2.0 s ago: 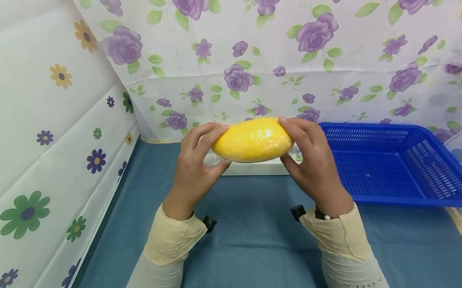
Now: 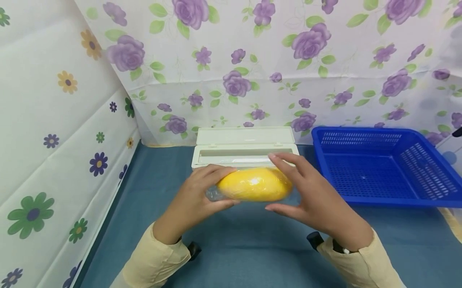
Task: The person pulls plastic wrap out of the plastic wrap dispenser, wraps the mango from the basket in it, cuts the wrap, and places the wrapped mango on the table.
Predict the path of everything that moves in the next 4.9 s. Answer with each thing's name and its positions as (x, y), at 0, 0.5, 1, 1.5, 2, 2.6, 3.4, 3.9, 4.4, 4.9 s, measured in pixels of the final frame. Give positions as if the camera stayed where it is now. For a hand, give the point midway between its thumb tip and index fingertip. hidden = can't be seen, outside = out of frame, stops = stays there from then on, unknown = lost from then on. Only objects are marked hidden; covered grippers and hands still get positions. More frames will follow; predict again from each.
yellow mango: (255, 185) (250, 197) (247, 205) (246, 208) (245, 208) (245, 203) (247, 197) (248, 193) (249, 188) (249, 184)
clear plastic wrap sheet: (217, 192) (218, 203) (220, 206) (241, 185) (244, 182) (243, 181) (243, 179) (246, 176) (248, 174) (248, 172)
left hand: (235, 186) (238, 199) (238, 207) (235, 207) (219, 211) (233, 202) (238, 194) (239, 187) (238, 182) (239, 179)
right hand: (265, 183) (250, 197) (246, 204) (244, 207) (242, 206) (242, 201) (245, 195) (248, 189) (251, 184) (253, 181)

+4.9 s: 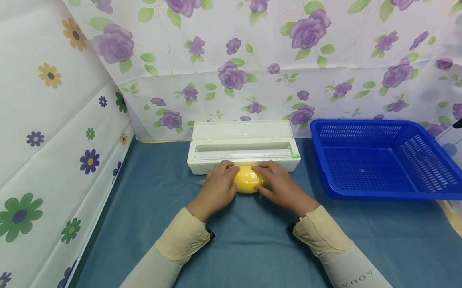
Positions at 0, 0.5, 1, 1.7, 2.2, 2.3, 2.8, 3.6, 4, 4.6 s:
clear plastic wrap sheet: (245, 167) (247, 166) (248, 171) (214, 185) stops
left hand: (236, 175) (237, 174) (253, 167) (283, 159) (293, 156) (294, 156) (297, 157) (294, 157) stops
right hand: (250, 177) (251, 174) (268, 158) (284, 151) (289, 150) stops

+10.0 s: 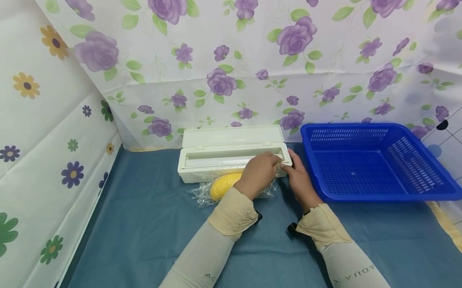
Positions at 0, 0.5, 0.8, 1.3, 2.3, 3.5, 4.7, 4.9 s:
green slide cutter: (279, 164) (277, 164) (277, 163) (276, 163) (274, 162) (269, 162) (265, 163) (264, 163)
left hand: (276, 162) (274, 161) (273, 160) (272, 160) (270, 161) (267, 161) (263, 162) (262, 162)

